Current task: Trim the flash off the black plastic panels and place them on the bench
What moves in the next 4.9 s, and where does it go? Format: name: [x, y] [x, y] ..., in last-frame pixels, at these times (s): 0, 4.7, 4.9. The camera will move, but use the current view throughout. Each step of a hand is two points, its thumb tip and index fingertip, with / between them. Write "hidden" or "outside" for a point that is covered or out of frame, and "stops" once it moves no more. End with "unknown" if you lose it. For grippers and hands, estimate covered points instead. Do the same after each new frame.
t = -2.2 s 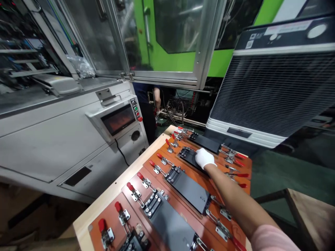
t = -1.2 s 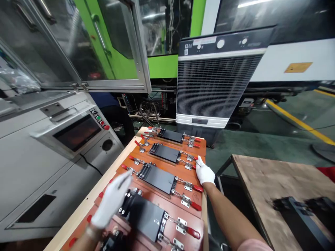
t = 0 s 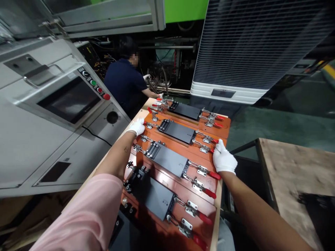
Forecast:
black plastic panel: [167, 159] outside outside

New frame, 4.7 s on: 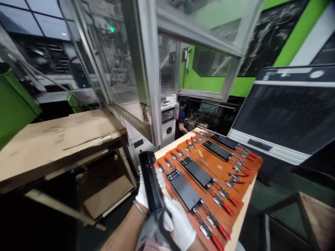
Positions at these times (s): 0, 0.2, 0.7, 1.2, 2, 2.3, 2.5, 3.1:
black plastic panel: [151, 183] [135, 199] [110, 220] [111, 218] [126, 230] [120, 219] [121, 216] [126, 213]
thin metal trimming tool: hidden [150, 198] [122, 243] [120, 211] [138, 176] [129, 217] [123, 241] [125, 178]
left hand: [149, 166]/[157, 173] [125, 180]/[133, 186] [101, 199]/[109, 202] [103, 198]/[108, 202] [120, 204]/[126, 216] [115, 194]/[120, 206] [117, 192]/[121, 200] [115, 198]/[116, 197]
right hand: [167, 196]/[164, 217] [153, 204]/[155, 214] [136, 239]/[132, 248] [130, 211]/[133, 219] [145, 177]/[146, 183] [138, 209]/[141, 220] [135, 230]/[138, 239] [129, 181]/[128, 191]

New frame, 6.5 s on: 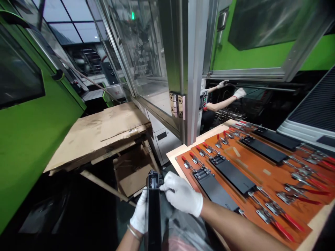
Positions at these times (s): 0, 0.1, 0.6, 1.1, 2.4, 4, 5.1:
black plastic panel: [154, 211] [155, 211] [153, 201] [159, 203] [151, 189] hidden hidden
thin metal trimming tool: [159, 188] [160, 184] [158, 230] [164, 188] [162, 213] hidden [159, 227]
left hand: [150, 188]/[156, 193] [151, 188]/[156, 193] [146, 178]/[154, 181] [153, 177]/[159, 185] [141, 174]/[149, 171] unknown
right hand: [168, 186]/[164, 192] [168, 183]/[165, 189] [171, 224]/[171, 230] [175, 188]/[171, 194] [175, 209]/[176, 216] unknown

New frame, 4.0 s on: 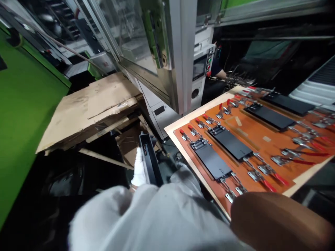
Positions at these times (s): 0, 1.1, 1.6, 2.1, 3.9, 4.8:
black plastic panel: hidden hidden [138, 159] [133, 152] hidden [146, 175]
thin metal trimming tool: hidden [150, 194] [150, 168] [160, 163] [148, 176] [150, 194]

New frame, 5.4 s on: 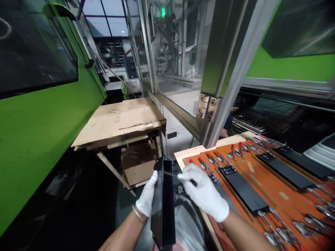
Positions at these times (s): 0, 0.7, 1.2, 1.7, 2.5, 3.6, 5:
black plastic panel: [164, 204] [150, 199] [136, 188] [152, 194] [162, 200] [163, 201] [163, 186]
thin metal trimming tool: [174, 175] [175, 150] [162, 158] [155, 209] [172, 170] [166, 196] [161, 174]
left hand: [160, 171]/[168, 175] [146, 175]/[155, 176] [132, 172]/[139, 177] [148, 171]/[153, 179] [159, 176]/[168, 181] [157, 180]/[161, 178] [157, 174]/[161, 171]
right hand: [186, 180]/[182, 185] [177, 154]/[175, 153] [162, 145]/[162, 147] [167, 212]/[163, 216] [180, 174]/[178, 180] [172, 184]/[166, 178] [167, 182]/[161, 187]

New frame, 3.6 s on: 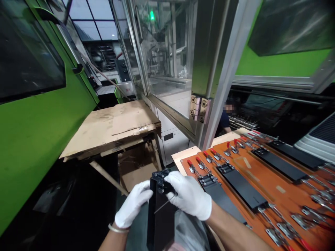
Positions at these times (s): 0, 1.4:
black plastic panel: [161, 211] [161, 192]
thin metal trimming tool: [164, 204] [159, 181]
left hand: [154, 188]/[158, 185] [154, 180]/[158, 177]
right hand: [170, 191]/[164, 185] [165, 189]/[159, 195]

